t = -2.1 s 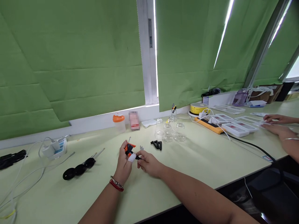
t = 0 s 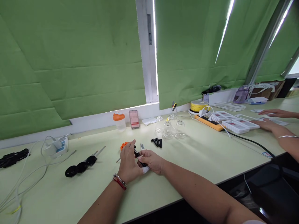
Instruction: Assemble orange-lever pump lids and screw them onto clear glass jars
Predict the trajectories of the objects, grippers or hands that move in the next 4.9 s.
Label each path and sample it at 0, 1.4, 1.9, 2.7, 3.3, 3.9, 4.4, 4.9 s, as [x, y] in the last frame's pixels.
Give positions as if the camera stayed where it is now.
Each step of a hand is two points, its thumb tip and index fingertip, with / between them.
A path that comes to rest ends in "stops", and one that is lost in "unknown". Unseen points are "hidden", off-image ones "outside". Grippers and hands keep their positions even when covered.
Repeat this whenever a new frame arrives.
black pump lid with orange lever and spout: [135, 152] [134, 156] [138, 165] [140, 166] stops
left hand: [145, 164]/[136, 140] [126, 147]/[134, 142] [135, 150]/[142, 150] [139, 152]/[146, 154] [142, 153]/[147, 154] [142, 153]/[147, 152] [141, 153]/[146, 154] [142, 153]/[145, 157]
right hand: [138, 158]/[137, 158] [147, 151]/[144, 151] [149, 153]/[148, 153] [142, 156]/[141, 154] [141, 162]/[140, 158] stops

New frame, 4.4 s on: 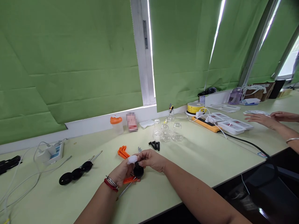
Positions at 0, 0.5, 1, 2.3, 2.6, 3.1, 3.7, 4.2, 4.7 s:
right hand: [139, 166]/[138, 162] [139, 167]/[139, 162] [140, 171]/[141, 162] stops

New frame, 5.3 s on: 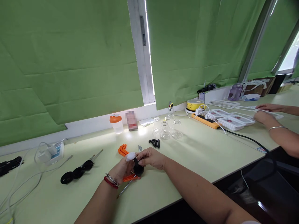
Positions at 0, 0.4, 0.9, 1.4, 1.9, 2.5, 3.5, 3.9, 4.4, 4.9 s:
black pump lid with orange lever and spout: [138, 169] [138, 170] [138, 169] [138, 169] [137, 169] [126, 149] [125, 155] [131, 143] [130, 139] [130, 139]
left hand: [137, 154]/[144, 157] [136, 153]/[142, 159] [137, 154]/[142, 156] [136, 153]/[140, 159] [132, 151]/[139, 157] [113, 150]/[125, 142] [124, 148]/[126, 148] [99, 154]/[97, 150] [99, 162]/[98, 160] [104, 158]/[99, 159]
right hand: [139, 165]/[137, 161] [140, 166]/[138, 160] [139, 166]/[138, 161] [140, 166]/[138, 160] [139, 164]/[137, 158] [139, 153]/[141, 157] [138, 163]/[140, 166] [143, 140]/[145, 145] [141, 141]/[142, 142] [128, 152]/[131, 155]

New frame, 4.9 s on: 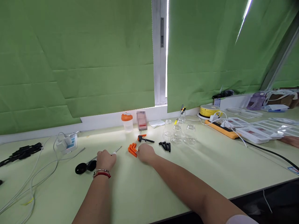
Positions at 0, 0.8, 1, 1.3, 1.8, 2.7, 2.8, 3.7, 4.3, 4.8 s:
black pump lid with metal tube: hidden [129, 152] [135, 154] [137, 155] [143, 157] [139, 154] [137, 154] [138, 154] [137, 154] [141, 158]
orange pump lever: hidden [153, 143] [155, 143] [153, 148] [150, 152] [143, 149] [141, 148] [141, 149] [141, 149] [146, 153]
left hand: [115, 154]/[109, 154] [133, 153]/[133, 149] [138, 155]/[139, 151] [140, 156]/[140, 152] [149, 161]/[146, 152] [136, 147]/[139, 149] [134, 146]/[137, 148] [134, 147]/[138, 148] [134, 147]/[138, 148] [139, 149]/[142, 151]
right hand: [138, 152]/[140, 154] [156, 145]/[157, 150] [158, 147]/[160, 151] [156, 149]/[158, 154] [153, 153]/[156, 160] [156, 152]/[153, 153] [156, 156]/[150, 153] [156, 164]/[147, 158] [153, 171]/[152, 174] [149, 178]/[145, 180]

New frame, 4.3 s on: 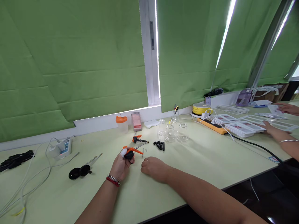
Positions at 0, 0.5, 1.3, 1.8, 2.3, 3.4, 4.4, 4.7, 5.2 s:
black pump lid with metal tube: [129, 155] [133, 159] [143, 162] [144, 163] [143, 162] [139, 159] [130, 152] stops
orange pump lever: [135, 150] [139, 154] [146, 157] [143, 159] [139, 160] [142, 155] [132, 145] stops
left hand: [128, 148]/[131, 149] [132, 150]/[135, 152] [141, 153]/[147, 154] [142, 154]/[148, 158] [140, 152]/[145, 155] [143, 161]/[143, 160] [133, 151]/[133, 149] [135, 153]/[134, 150] [137, 157]/[135, 151]
right hand: [147, 171]/[146, 174] [143, 178]/[139, 180] [145, 145]/[144, 144] [143, 150]/[140, 150] [143, 167]/[138, 161] [156, 146]/[157, 145] [148, 157]/[148, 157] stops

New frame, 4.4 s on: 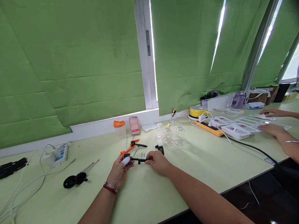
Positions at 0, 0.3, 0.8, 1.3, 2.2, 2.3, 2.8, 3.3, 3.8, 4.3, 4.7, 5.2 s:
black pump lid with metal tube: [128, 157] [129, 158] [127, 160] [128, 160] [130, 159] [131, 158] [135, 155] [138, 161] [141, 165] [134, 161] [137, 168] [138, 172]
orange pump lever: [130, 150] [132, 151] [131, 151] [131, 152] [132, 152] [132, 152] hidden hidden hidden hidden [129, 178] [131, 181]
black plastic spout: [142, 161] [142, 160] [142, 161] [141, 162] [140, 163] [140, 163] [141, 165] [145, 172] [145, 176] [138, 168] [133, 165] [135, 166]
left hand: [130, 157]/[130, 154] [132, 158]/[132, 155] [135, 163]/[133, 156] [136, 164]/[133, 157] [136, 163]/[129, 152] [138, 164]/[130, 152] [145, 172]/[134, 147] [147, 176]/[138, 149] [149, 179]/[141, 152] [143, 171]/[135, 149] [135, 158]/[140, 154] [138, 159]/[143, 158]
right hand: [146, 162]/[147, 162] [147, 162]/[147, 161] [147, 162]/[147, 162] [146, 164]/[145, 164] [143, 167]/[135, 163] [143, 167]/[136, 166] [140, 167]/[137, 167] [140, 168]/[139, 171] [140, 169]/[139, 171] [147, 156]/[145, 158] [148, 160]/[147, 162] [148, 161]/[147, 162]

